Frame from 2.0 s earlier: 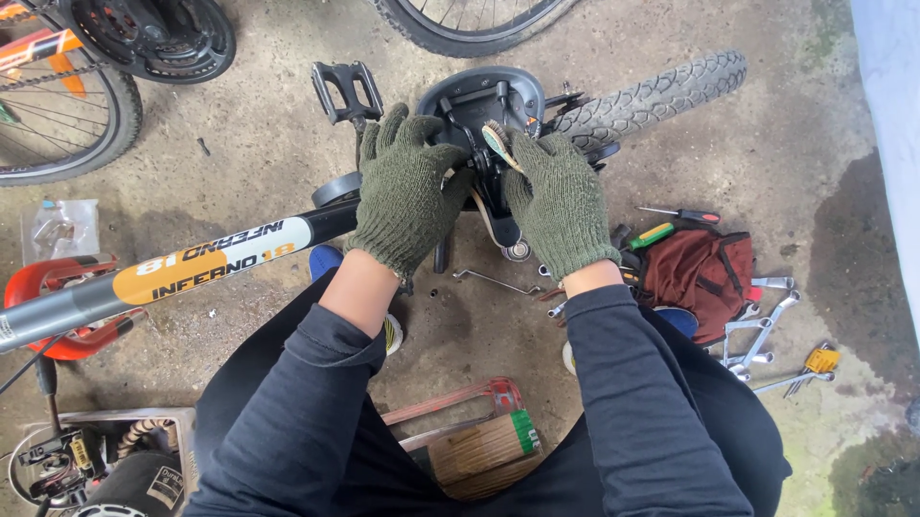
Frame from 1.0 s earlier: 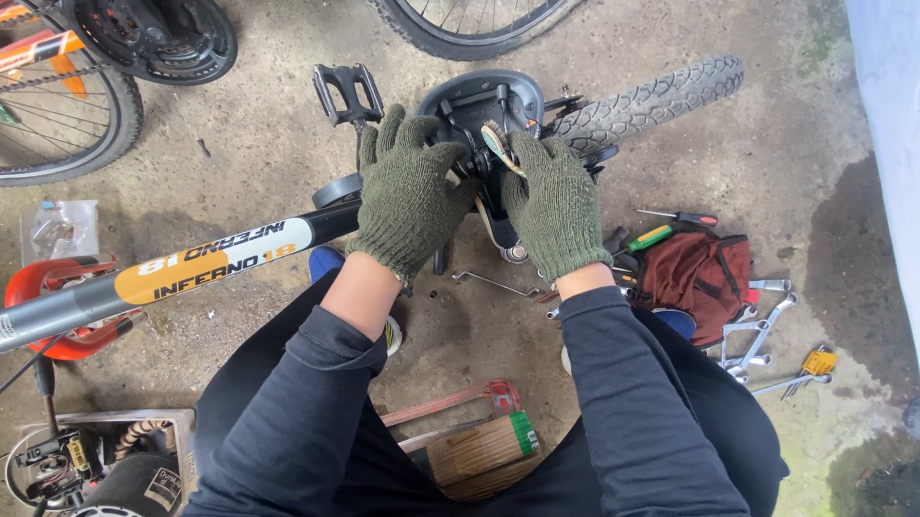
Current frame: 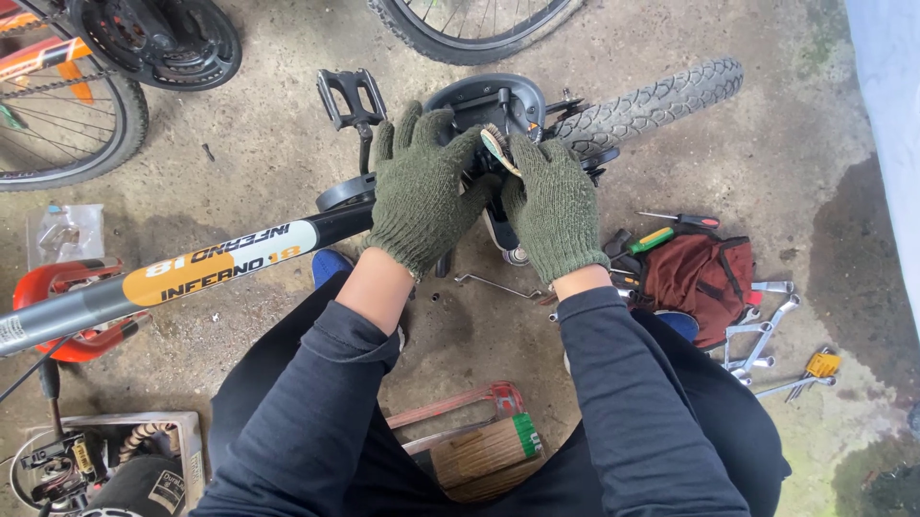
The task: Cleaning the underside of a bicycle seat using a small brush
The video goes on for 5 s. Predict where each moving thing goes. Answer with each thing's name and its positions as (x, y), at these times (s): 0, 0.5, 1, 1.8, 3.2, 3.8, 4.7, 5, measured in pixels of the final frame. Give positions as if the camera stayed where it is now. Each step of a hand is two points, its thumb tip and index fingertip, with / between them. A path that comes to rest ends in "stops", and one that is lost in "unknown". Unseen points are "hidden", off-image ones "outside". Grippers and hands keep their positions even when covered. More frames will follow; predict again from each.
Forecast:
white and green toothbrush: (510, 167) (519, 168) (538, 161) (541, 166) (542, 167) (559, 156) stops
left hand: (499, 178)/(481, 127) (501, 176)/(491, 140) (508, 177)/(482, 124) (496, 186)/(490, 133) (506, 183)/(497, 127) (512, 179)/(497, 123) (514, 174)/(501, 105) (508, 176)/(504, 112)
right hand: (502, 186)/(513, 142) (501, 178)/(517, 144) (496, 176)/(524, 160) (530, 166)/(534, 141) (514, 165)/(525, 150) (533, 151)/(532, 146) (525, 154)/(533, 146) (530, 170)/(529, 153)

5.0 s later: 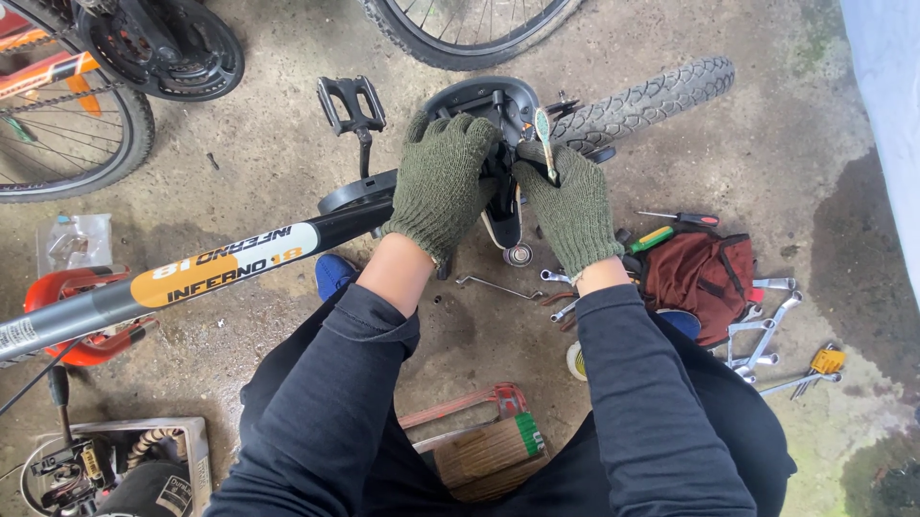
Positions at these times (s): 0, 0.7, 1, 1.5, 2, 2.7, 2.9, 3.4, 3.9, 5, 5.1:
left hand: (502, 178)/(497, 115) (489, 162)/(480, 107) (492, 164)/(497, 114) (482, 153)/(462, 99) (490, 153)/(471, 107) (480, 175)/(481, 137) (480, 175)/(487, 124) (493, 182)/(493, 132) (495, 185)/(493, 119) (541, 150)/(548, 106) (531, 137)/(541, 118)
right hand: (522, 171)/(521, 154) (515, 162)/(523, 153) (516, 162)/(527, 158) (512, 160)/(521, 148) (508, 156)/(525, 151) (513, 164)/(526, 163) (510, 164)/(518, 156) (509, 163)/(519, 153) (502, 162)/(521, 150) (504, 167)/(532, 127) (490, 180)/(523, 130)

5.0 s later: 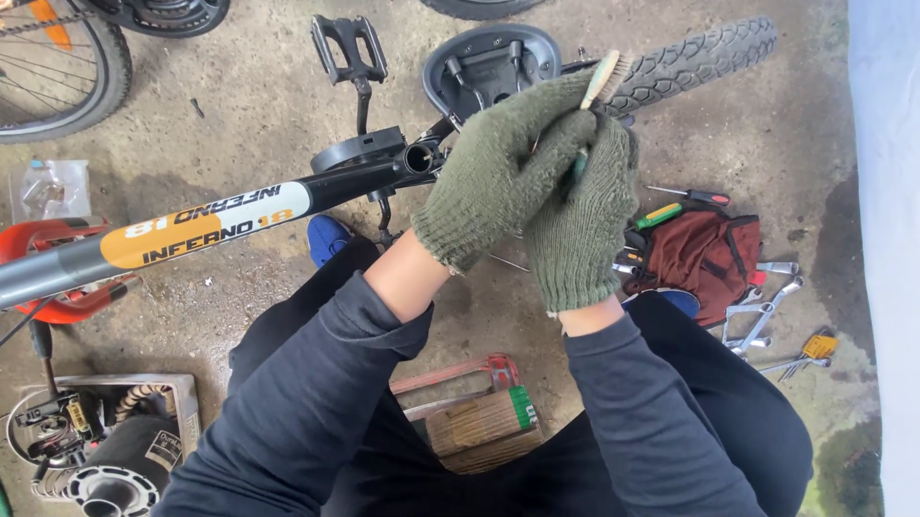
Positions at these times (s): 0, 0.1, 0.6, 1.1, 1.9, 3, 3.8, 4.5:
white and green toothbrush: (586, 132) (570, 135) (471, 105) (489, 139) (445, 166) (639, 255) stops
small metal nut: hidden hidden hidden hidden hidden (723, 185) (700, 207) (713, 205)
left hand: (582, 134)/(594, 82) (572, 119)/(582, 96) (479, 31)/(500, 38) (497, 87)/(517, 35) (420, 86)/(443, 56) (684, 211)/(707, 153) (688, 239)/(696, 164) (675, 255)/(680, 186)
right hand: (534, 150)/(570, 106) (516, 164)/(558, 109) (414, 301)/(401, 275) (440, 274)/(433, 265) (436, 267)/(433, 261) (714, 210)/(756, 174) (686, 239)/(703, 208) (692, 230)/(726, 201)

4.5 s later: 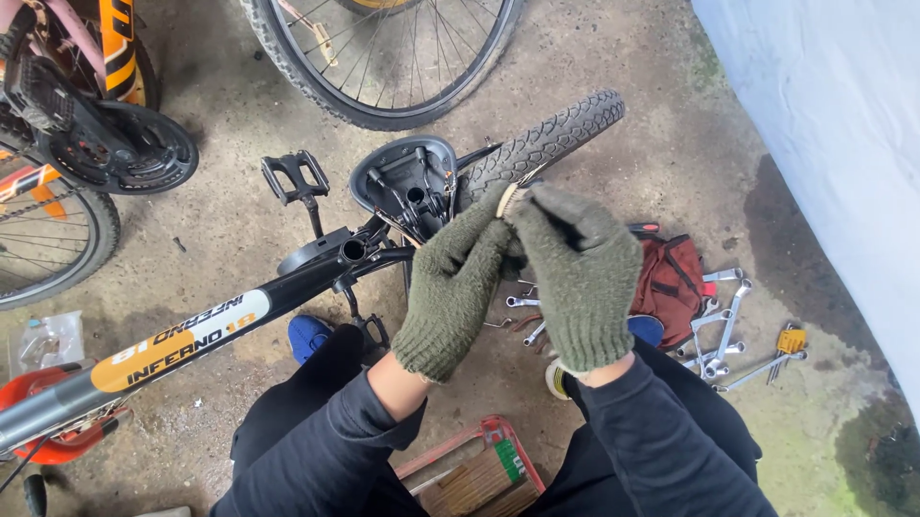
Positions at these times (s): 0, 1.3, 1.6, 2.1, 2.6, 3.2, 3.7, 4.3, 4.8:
small metal nut: (526, 195) (535, 212) (524, 217) (529, 210) (541, 207) (521, 211) (517, 218) (536, 205) (514, 214)
right hand: (518, 217)/(534, 191) (532, 233)/(548, 206) (520, 241)/(536, 204) (524, 231)/(542, 207) (538, 230)/(548, 201) (520, 231)/(529, 206) (515, 239)/(529, 213) (528, 216)/(540, 207) (510, 231)/(523, 213)

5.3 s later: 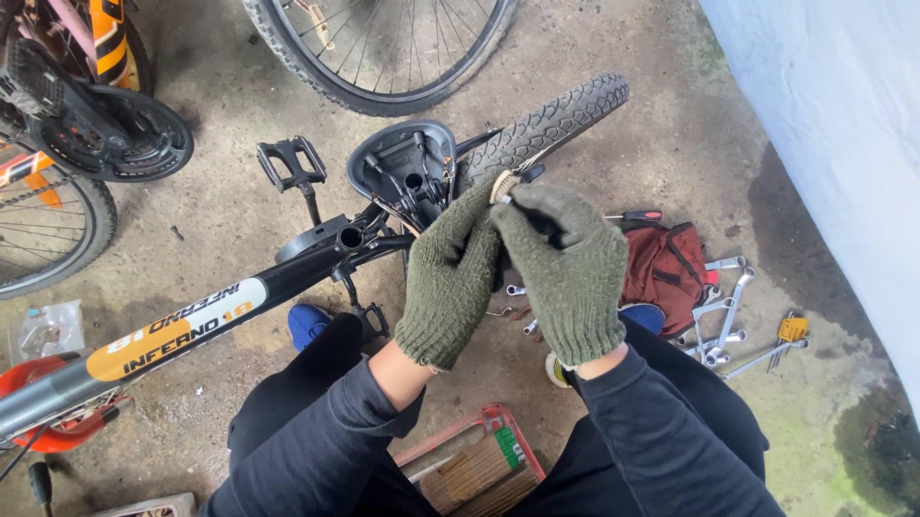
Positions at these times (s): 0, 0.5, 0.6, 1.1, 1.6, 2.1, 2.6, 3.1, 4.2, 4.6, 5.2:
small metal nut: (506, 200) (523, 186) (519, 193) (513, 199) (531, 184) (516, 200) (530, 188) (521, 198) hidden hidden (510, 205)
left hand: (498, 222)/(498, 177) (506, 227)/(506, 178) (501, 228)/(500, 177) (499, 227)/(503, 181) (502, 230)/(505, 178) (492, 230)/(503, 178) (501, 231)/(509, 177) (493, 227)/(504, 179) (499, 216)/(507, 200) (496, 215)/(509, 197) (506, 216)/(517, 188)
right hand: (501, 216)/(518, 195) (518, 205)/(532, 186) (511, 209)/(526, 190) (510, 216)/(523, 195) (525, 204)/(539, 179) (515, 219)/(527, 195) (530, 209)/(542, 182) (520, 216)/(531, 195) (505, 240)/(504, 202) (511, 223)/(523, 191) (509, 225)/(522, 196)

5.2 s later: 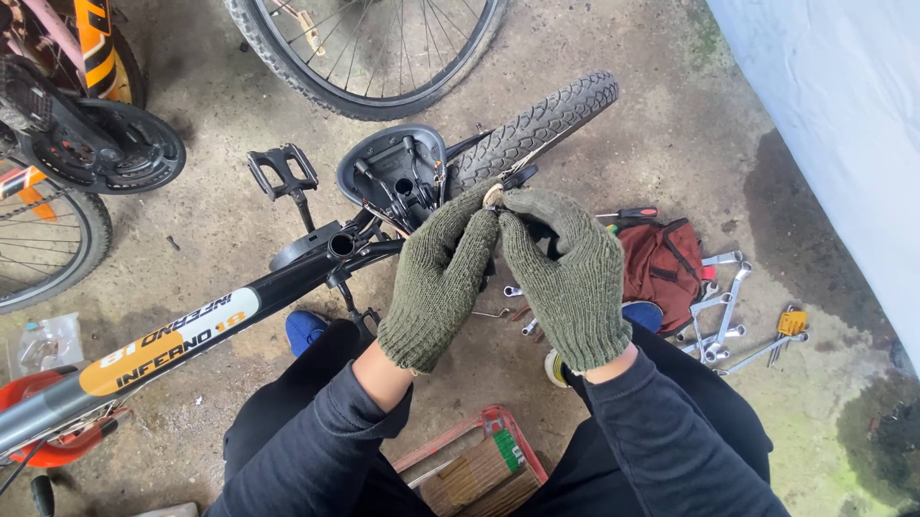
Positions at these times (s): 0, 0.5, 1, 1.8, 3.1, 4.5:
white and green toothbrush: (480, 244) (473, 267) (484, 250) (488, 228) (484, 216) (481, 216)
left hand: (493, 217)/(504, 189) (477, 216)/(508, 208) (491, 213)/(494, 213) (494, 215)/(491, 190) (480, 206)/(479, 180) (482, 206)/(475, 179)
right hand: (497, 226)/(509, 197) (475, 230)/(507, 195) (489, 237)/(504, 199) (491, 248)/(487, 186) (498, 250)/(494, 183) (479, 269)/(491, 193)

